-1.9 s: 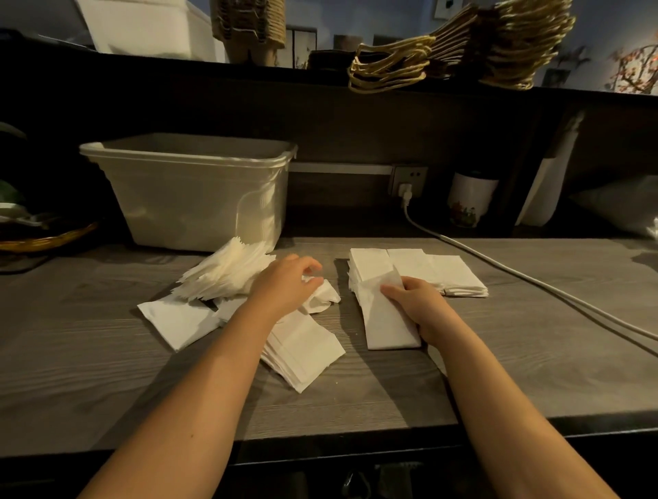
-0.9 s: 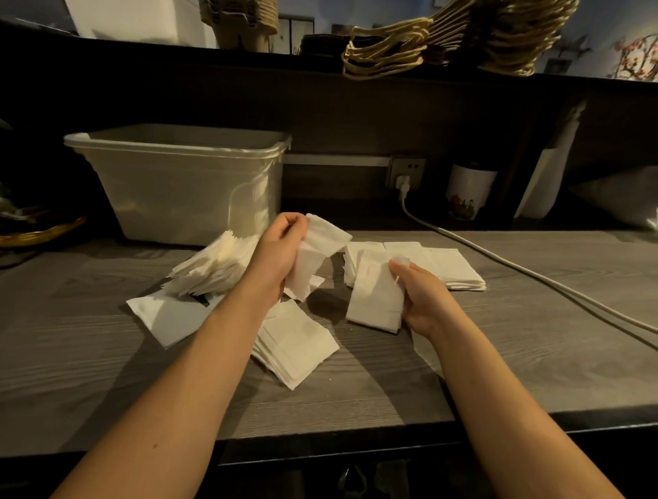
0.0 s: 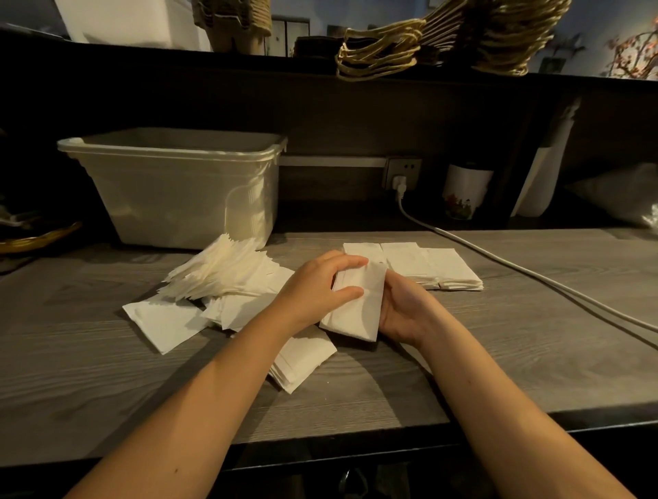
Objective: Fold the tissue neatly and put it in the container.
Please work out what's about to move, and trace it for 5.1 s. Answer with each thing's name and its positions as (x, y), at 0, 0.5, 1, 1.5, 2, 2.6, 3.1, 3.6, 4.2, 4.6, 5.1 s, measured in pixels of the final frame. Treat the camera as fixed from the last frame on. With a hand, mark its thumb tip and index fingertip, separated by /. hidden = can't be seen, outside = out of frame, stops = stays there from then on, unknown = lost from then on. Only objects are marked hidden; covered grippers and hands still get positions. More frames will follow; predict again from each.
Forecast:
stack of white folded tissues: (357, 302) (360, 295) (366, 288) (364, 296) (360, 314) (365, 308) (367, 296) stops
white folded tissue: hidden hidden (309, 285) (317, 252) (367, 271) (373, 282) hidden hidden hidden hidden hidden
small bunch of white tissues: (303, 356) (303, 356) (303, 356) (303, 356) (303, 356) (303, 356) (303, 356) (303, 356) (292, 350) (301, 335) (304, 327)
left hand: (363, 284)/(367, 252) (329, 251)/(328, 231) (305, 285)/(306, 274) (294, 228)/(293, 220) (352, 291)/(372, 286) (357, 292)/(372, 291) (367, 283)/(362, 282) (317, 351)/(328, 334) (314, 344)/(332, 322) (325, 322)/(324, 309) (329, 310)/(331, 302)
right hand: (370, 263)/(342, 269) (367, 273)/(361, 273) (374, 270)/(374, 269) (366, 276)/(367, 277) (367, 272)/(343, 269) (404, 257)/(358, 269) (373, 273)/(364, 276) (374, 273)/(368, 273) stops

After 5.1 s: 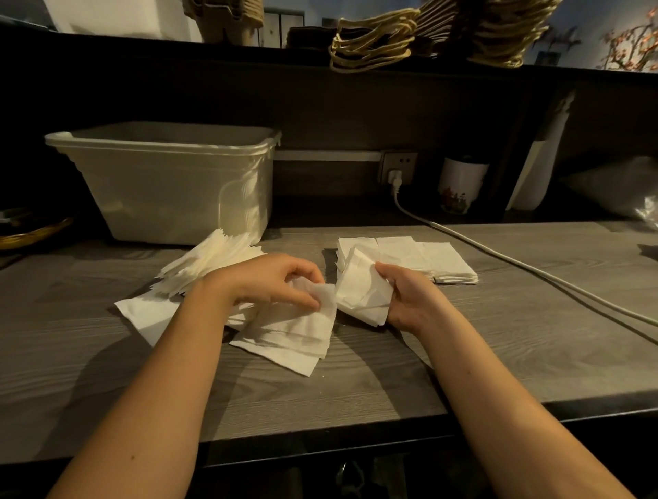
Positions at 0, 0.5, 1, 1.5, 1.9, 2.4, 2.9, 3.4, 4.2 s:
stack of white folded tissues: (364, 287) (352, 300) (350, 303) (352, 293) (354, 286) (356, 296) (350, 268) (341, 255) (348, 268)
small bunch of white tissues: (298, 322) (325, 269) (335, 249) (357, 275) hidden hidden hidden hidden hidden
left hand: (324, 305)/(326, 297) (322, 232)/(310, 224) (327, 232)/(333, 225) (363, 260)/(368, 254) (361, 272)/(356, 234) (354, 255)/(334, 209) (342, 249)/(341, 246) (335, 236)/(326, 224) (341, 237)/(337, 215)
right hand: (368, 270)/(365, 272) (354, 272)/(342, 274) (355, 270)/(341, 269) (354, 260)/(334, 265) (358, 265)/(341, 263) (344, 267)/(333, 269) (342, 259)/(340, 242) (334, 276)/(335, 264) (334, 275)/(339, 243)

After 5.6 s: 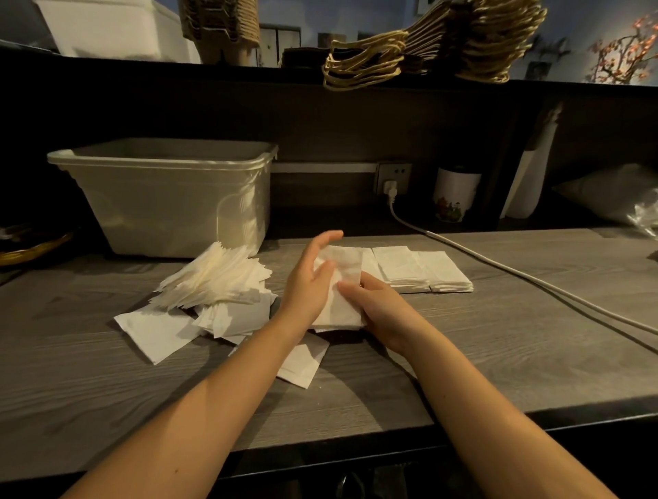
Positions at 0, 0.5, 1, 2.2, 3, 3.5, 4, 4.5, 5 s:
stack of white folded tissues: (339, 288) (372, 316) (371, 315) (398, 320) stops
white folded tissue: (302, 361) (302, 361) (283, 359) (302, 333) (295, 288) (296, 285) (298, 287) (300, 286) (308, 286)
bundle of white tissues: hidden hidden hidden hidden hidden (240, 327) (247, 320) (239, 283) (239, 266)
left hand: (330, 255)/(342, 229) (336, 278)/(344, 263) (302, 345)/(313, 323) (312, 300)/(321, 299) (310, 282)/(315, 256) (279, 280)/(273, 258) (253, 329)/(254, 310) (249, 287)/(247, 290) (234, 231)/(235, 229)
right hand: (335, 282)/(328, 276) (373, 301)/(383, 285) (379, 301)/(394, 268) (345, 283)/(341, 268) (320, 245)/(333, 229) (317, 275)/(306, 277) (317, 276)/(314, 276) (319, 276)/(318, 276) (325, 275)/(321, 275)

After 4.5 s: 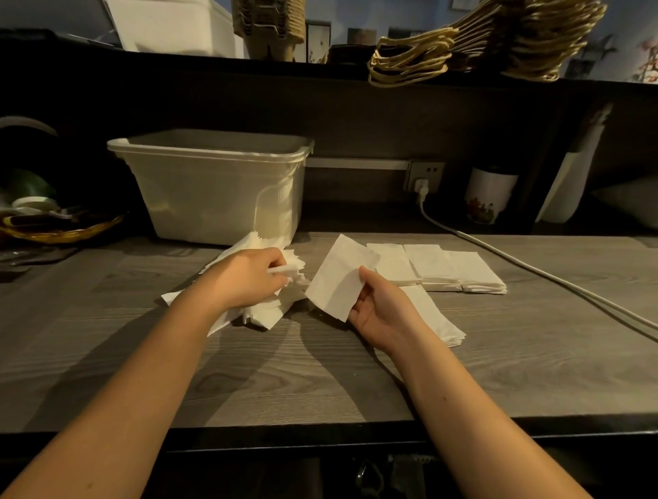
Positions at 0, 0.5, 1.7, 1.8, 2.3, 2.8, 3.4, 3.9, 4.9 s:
bundle of white tissues: (280, 272) (281, 255) (328, 285) (331, 284) (343, 276) (367, 253) (335, 283) (332, 292) (337, 293)
left hand: (287, 276)/(285, 278) (276, 221)/(276, 219) (330, 260)/(323, 212) (326, 243)/(312, 205) (336, 256)/(335, 259) (362, 267)/(359, 259) (328, 280)/(331, 264) (317, 295)/(322, 265) (325, 261)/(320, 265)
right hand: (353, 269)/(350, 270) (359, 269)/(353, 269) (344, 262)/(325, 264) (339, 271)/(332, 262) (349, 260)/(335, 259) (374, 247)/(361, 238) (342, 283)/(352, 248) (341, 286)/(344, 260) (342, 293)/(352, 247)

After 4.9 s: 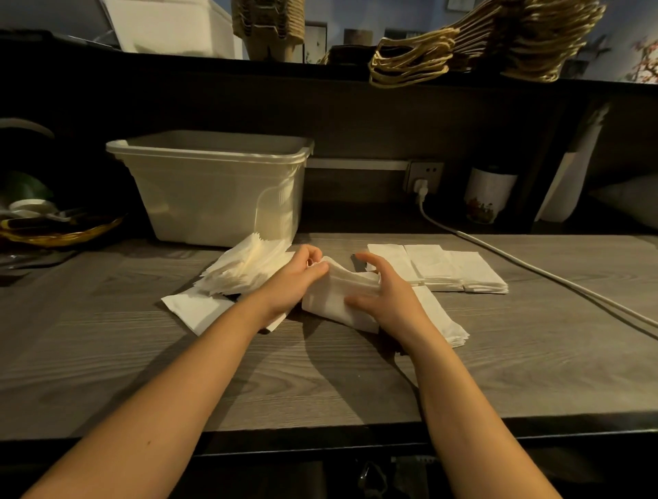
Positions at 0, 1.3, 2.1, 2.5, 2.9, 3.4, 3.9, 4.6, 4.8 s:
bundle of white tissues: (340, 294) (327, 272) (313, 277) (307, 273) (333, 286) (326, 288) (320, 272) (339, 306) (338, 310)
left hand: (327, 262)/(323, 267) (327, 250)/(363, 253) (304, 246)/(316, 245) (305, 249)/(312, 248) (325, 245)/(358, 264) (299, 236)/(360, 260) (319, 252)/(343, 251) (355, 291)/(374, 295) (355, 291)/(378, 293)
right hand: (345, 294)/(354, 248) (331, 279)/(327, 283) (329, 278)/(325, 280) (365, 256)/(357, 256) (384, 241)/(365, 232) (344, 260)/(337, 266) (332, 285)/(335, 313) (370, 250)/(366, 251) (398, 240)/(394, 240)

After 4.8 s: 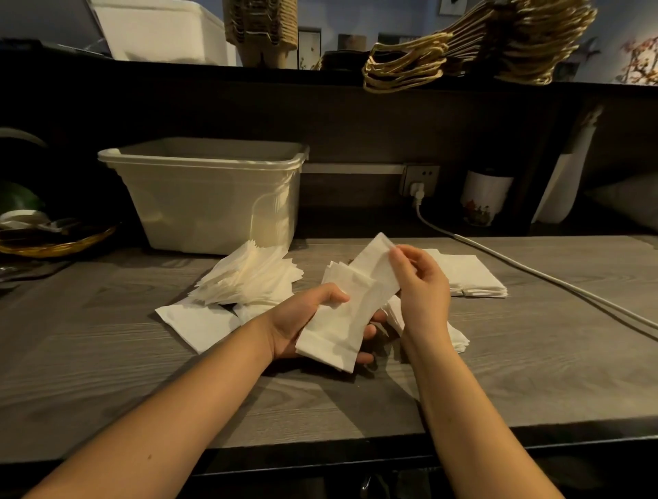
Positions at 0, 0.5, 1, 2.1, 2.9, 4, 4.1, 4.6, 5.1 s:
bundle of white tissues: (336, 319) (329, 328) (334, 313) (333, 304) (333, 298) (336, 287) (337, 290) (348, 281) (379, 264)
left hand: (353, 299)/(377, 300) (351, 269)/(373, 289) (324, 250)/(361, 286) (338, 301)/(345, 300) (318, 295)/(334, 275) (325, 291)/(329, 271) (334, 281)/(337, 257) (338, 259)/(340, 255) (367, 297)/(351, 235)
right hand: (395, 246)/(392, 246) (372, 243)/(365, 242) (343, 265)/(348, 265) (348, 268)/(345, 264) (347, 297)/(351, 274) (349, 275)/(349, 270) (347, 276)/(346, 270) (335, 275)/(334, 270) (385, 254)/(382, 250)

